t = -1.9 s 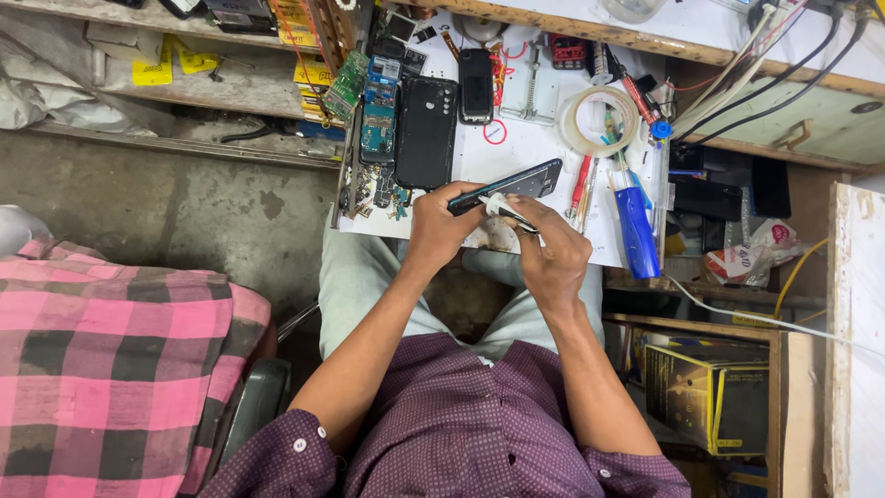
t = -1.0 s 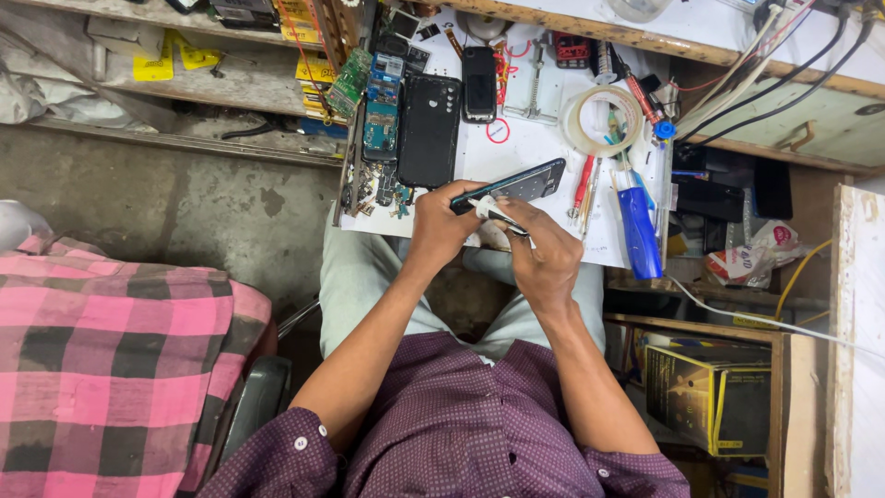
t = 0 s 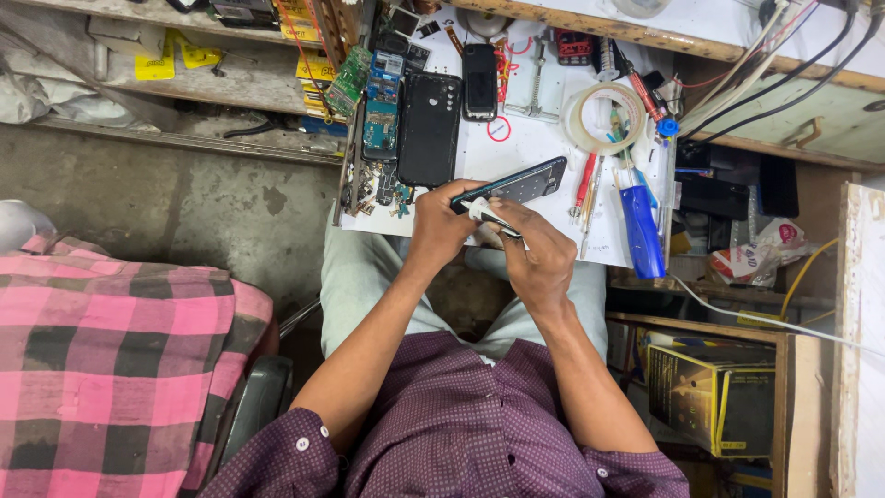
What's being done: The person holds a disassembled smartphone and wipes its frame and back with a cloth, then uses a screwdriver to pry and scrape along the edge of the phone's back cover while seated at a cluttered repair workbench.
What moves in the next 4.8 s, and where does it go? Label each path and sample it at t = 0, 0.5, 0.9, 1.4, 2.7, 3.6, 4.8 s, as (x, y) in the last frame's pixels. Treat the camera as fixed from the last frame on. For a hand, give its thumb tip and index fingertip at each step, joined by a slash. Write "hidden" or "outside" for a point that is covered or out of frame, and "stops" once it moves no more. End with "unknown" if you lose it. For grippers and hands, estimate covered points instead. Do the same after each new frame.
black smartphone without back cover: (510, 185) (492, 177) (504, 166) (505, 196) (504, 205) (508, 224) (503, 229)
black and white glue tube: (494, 219) (475, 209) (564, 172) (620, 209) (567, 199) (582, 211) (574, 215)
left hand: (487, 210)/(497, 181) (473, 203)/(479, 178) (489, 177)/(486, 160) (493, 190)/(468, 169) (505, 212)/(487, 177) (508, 228)/(502, 201) (501, 233)/(496, 202)
right hand: (504, 222)/(503, 200) (485, 216)/(484, 192) (555, 173)/(569, 156) (622, 212)/(626, 196) (557, 206)/(570, 181) (574, 214)/(588, 196) (566, 218)/(579, 199)

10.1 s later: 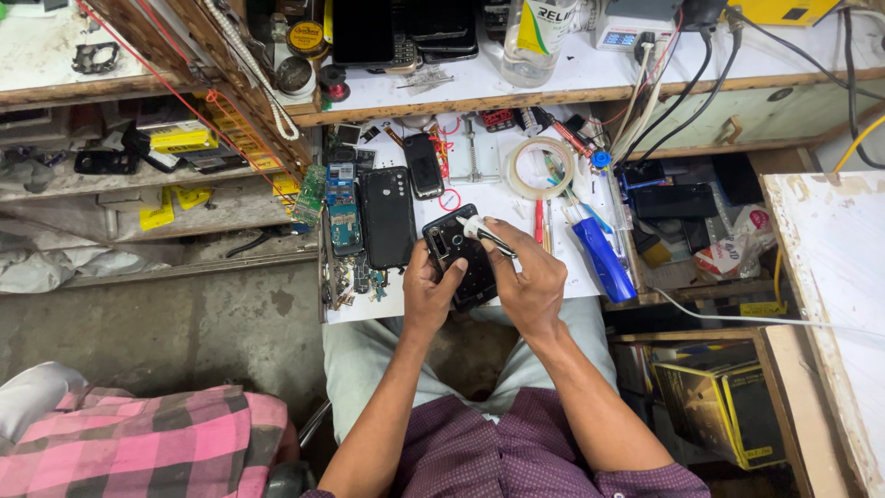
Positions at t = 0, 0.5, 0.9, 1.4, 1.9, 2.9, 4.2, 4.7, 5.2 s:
black and white glue tube: (488, 237) (490, 234) (484, 239) (481, 239) (479, 241) (484, 238) (495, 234) (507, 230) (481, 239)
right hand: (491, 242)/(495, 221) (491, 242)/(495, 221) (487, 243)/(490, 223) (483, 244)/(487, 224) (480, 246)/(483, 226) (486, 244)/(489, 224) (496, 238)/(500, 219) (507, 234)/(512, 216) (484, 243)/(485, 224)

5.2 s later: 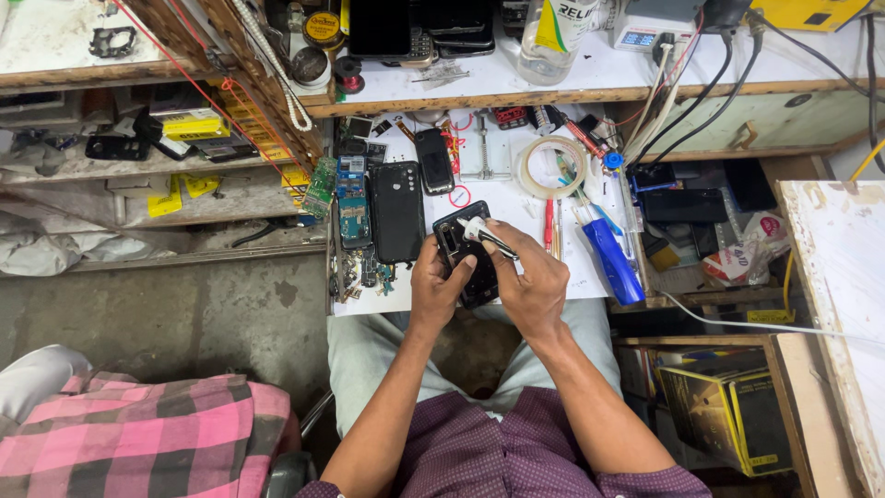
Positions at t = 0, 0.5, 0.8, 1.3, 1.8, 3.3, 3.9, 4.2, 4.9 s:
black smartphone without back cover: (470, 253) (470, 255) (470, 255) (470, 254) (469, 255) (479, 273) (492, 261) (480, 254) (470, 259)
black and white glue tube: (489, 238) (478, 243) (482, 241) (480, 242) (476, 249) (563, 208) (571, 205) (577, 201) (561, 247)
left hand: (472, 258)/(462, 237) (472, 259)/(462, 235) (472, 259)/(462, 238) (471, 260)/(462, 236) (470, 260)/(461, 234) (481, 286)/(479, 241) (473, 267)/(454, 240) (463, 262)/(448, 250) (456, 269)/(437, 253)
right hand: (492, 242)/(495, 223) (481, 247)/(483, 229) (486, 247)/(486, 227) (484, 247)/(486, 227) (478, 250)/(478, 230) (564, 212)/(563, 193) (584, 207)/(572, 191) (580, 208)/(582, 187) (557, 249)/(567, 233)

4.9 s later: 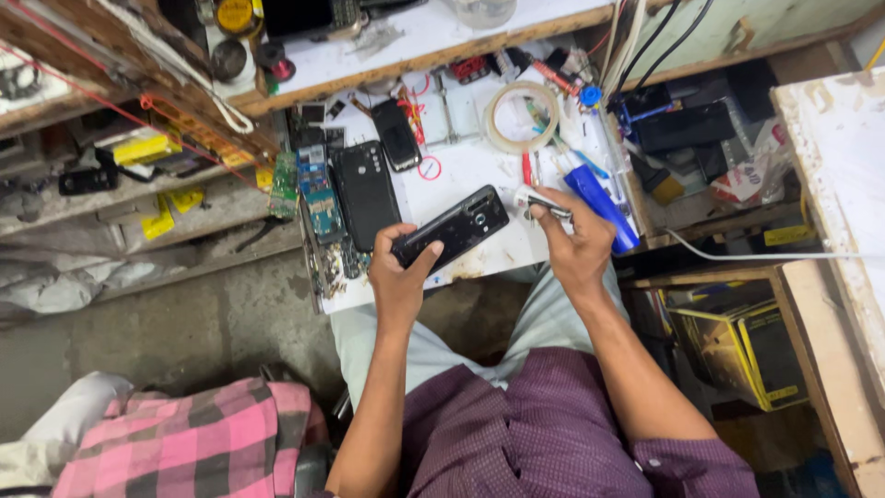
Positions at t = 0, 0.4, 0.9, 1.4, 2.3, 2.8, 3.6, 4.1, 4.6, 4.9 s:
black and white glue tube: (541, 205) (535, 201) (529, 201) (528, 199) (521, 200) (538, 202) (523, 200) (519, 203) (515, 207) (513, 209)
right hand: (536, 207)/(545, 188) (529, 203)/(537, 185) (524, 203)/(530, 185) (525, 203)/(529, 184) (520, 203)/(526, 184) (530, 207)/(538, 188) (517, 203)/(522, 183) (513, 207)/(516, 185) (509, 211)/(510, 189) (508, 213)/(509, 191)

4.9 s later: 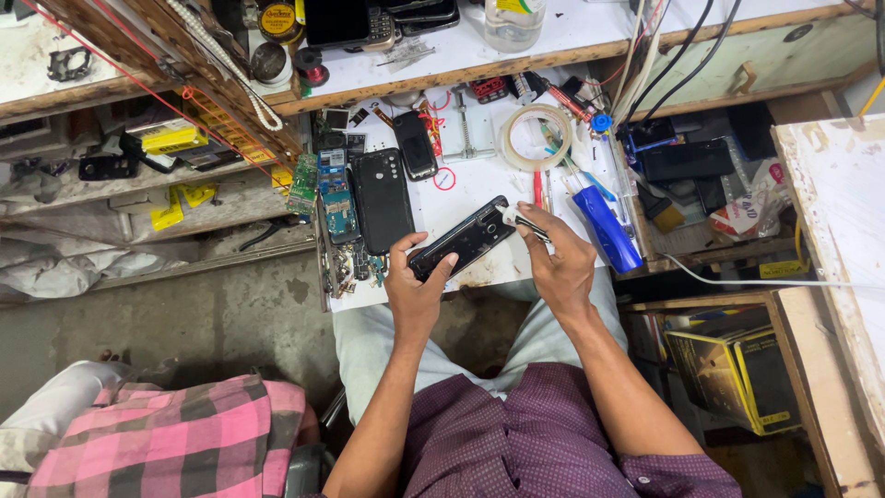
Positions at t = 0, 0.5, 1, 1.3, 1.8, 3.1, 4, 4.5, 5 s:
black and white glue tube: (527, 225) (519, 229) (513, 232) (510, 235) (506, 237) (486, 251) (481, 255) (480, 255) (467, 265)
right hand: (522, 229)/(524, 208) (516, 233)/(518, 211) (516, 235)/(515, 213) (511, 238)/(510, 217) (507, 241)/(505, 220) (488, 256)/(482, 234) (484, 258)/(479, 238) (482, 261)/(476, 239) (477, 269)/(467, 248)

